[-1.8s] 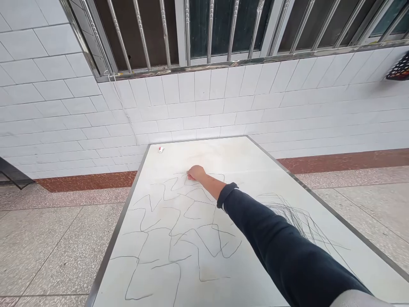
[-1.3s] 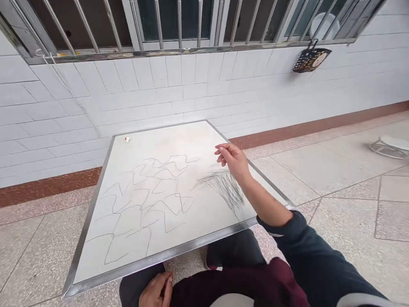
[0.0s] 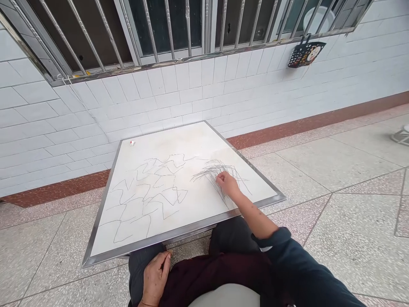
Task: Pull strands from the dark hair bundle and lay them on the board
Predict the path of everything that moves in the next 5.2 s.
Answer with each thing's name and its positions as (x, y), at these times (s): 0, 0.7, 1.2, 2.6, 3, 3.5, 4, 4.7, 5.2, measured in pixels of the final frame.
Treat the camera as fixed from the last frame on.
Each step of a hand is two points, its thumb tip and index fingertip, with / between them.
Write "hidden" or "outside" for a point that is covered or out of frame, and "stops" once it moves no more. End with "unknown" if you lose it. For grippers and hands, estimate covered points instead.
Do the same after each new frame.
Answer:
thin dark wire strand: (221, 181) (197, 227) (180, 246) (166, 268) (161, 267) (162, 265) (164, 265) (164, 266) (169, 256)
left hand: (170, 258)/(173, 254) (169, 215)/(171, 206) (169, 234)/(166, 222) (143, 247)/(138, 233) (143, 250)/(138, 234) (151, 255)/(146, 237) (154, 255)/(152, 238) (162, 261)/(157, 239) (167, 254)/(164, 239)
right hand: (218, 179)/(218, 179) (197, 222)/(194, 222) (180, 250)/(178, 249) (166, 270)/(168, 268) (164, 271)/(163, 267) (168, 267)/(165, 265) (170, 265)/(166, 266) (175, 280)/(169, 287) (180, 267)/(174, 272)

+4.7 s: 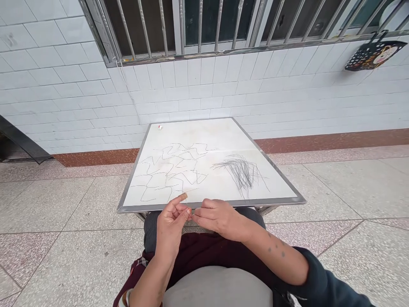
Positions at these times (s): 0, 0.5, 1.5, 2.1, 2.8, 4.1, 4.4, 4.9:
thin dark wire strand: (190, 212) (193, 209) (196, 206) (200, 208) (202, 211) (184, 205) (186, 211) (190, 217)
left hand: (190, 209)/(185, 195) (193, 207)/(190, 198) (195, 209)/(192, 198) (200, 211)/(195, 199) (199, 216)/(194, 201) (171, 211)/(175, 203) (178, 215)/(185, 212) (184, 222)/(190, 216)
right hand: (200, 222)/(192, 227) (202, 217)/(196, 221) (198, 205)/(198, 204) (203, 204)/(203, 204) (205, 205)/(204, 206) (195, 206)/(192, 203) (194, 209)/(188, 207) (192, 213)/(190, 210)

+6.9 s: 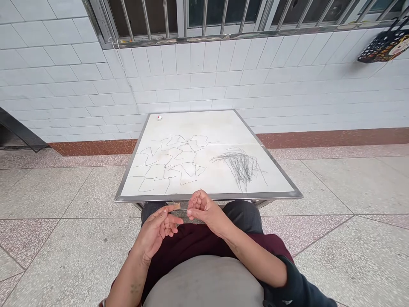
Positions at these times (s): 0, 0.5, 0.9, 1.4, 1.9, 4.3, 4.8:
thin dark wire strand: (182, 212) (186, 211) (189, 209) (191, 208) (190, 192) (176, 132) (176, 132)
left hand: (168, 208)/(178, 206) (173, 208)/(181, 206) (178, 204)/(185, 202) (179, 201)/(185, 203) (170, 182)/(178, 183) unknown
right hand: (188, 211)/(193, 203) (192, 209)/(194, 200) (192, 208)/(194, 201) (196, 203)/(196, 203) (200, 194)/(200, 194) (184, 199)/(183, 206) unknown

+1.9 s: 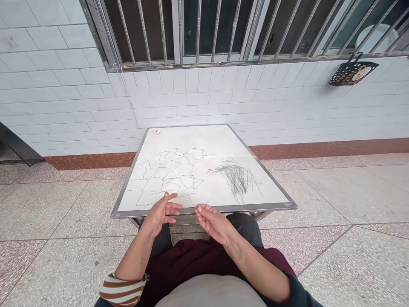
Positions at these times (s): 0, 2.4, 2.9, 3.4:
thin dark wire strand: (189, 206) (174, 146) stops
right hand: (199, 208)/(198, 208) (183, 213)/(182, 221) unknown

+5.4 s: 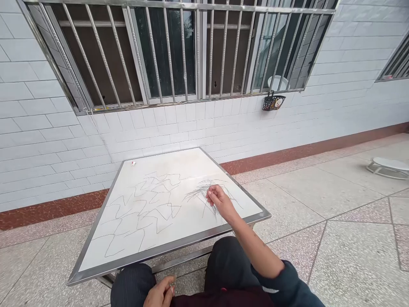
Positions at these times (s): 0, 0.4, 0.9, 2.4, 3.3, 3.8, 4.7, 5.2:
thin dark wire strand: (208, 200) (198, 274) (190, 261) (185, 271) (184, 280) (172, 270) (156, 268) (155, 258)
left hand: (174, 285)/(176, 277) (160, 240)/(164, 225) (169, 261)/(174, 257) (161, 272)/(165, 256) (181, 271)/(179, 252) (166, 261)/(163, 246) (155, 261)/(157, 252) (164, 265)/(163, 251)
right hand: (209, 191)/(210, 192) (187, 251)/(187, 252) (185, 261)/(184, 263) (176, 261)/(175, 263) (175, 255)/(173, 256) (175, 270)/(175, 268) (174, 276)/(171, 281) (176, 277)/(170, 280)

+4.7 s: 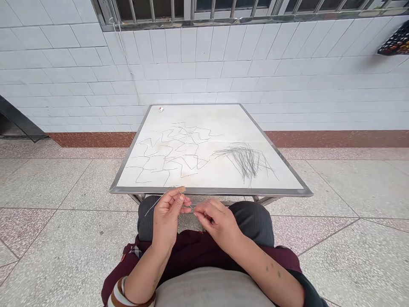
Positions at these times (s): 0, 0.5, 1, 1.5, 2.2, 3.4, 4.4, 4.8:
thin dark wire strand: (182, 201) (182, 194) (184, 191) (186, 196) (187, 193) (180, 195) (188, 184) (191, 185)
left hand: (183, 196)/(184, 190) (191, 201)/(190, 191) (192, 201)/(192, 191) (191, 202)/(192, 191) (196, 200)/(191, 187) (198, 204)/(191, 186) (172, 186)/(169, 172) (180, 191)/(180, 177)
right hand: (198, 212)/(195, 215) (202, 214)/(195, 213) (200, 212)/(198, 215) (199, 211)/(195, 216) (204, 203)/(204, 202) (207, 194)/(201, 192) (204, 193)/(205, 192) (205, 192)/(205, 192)

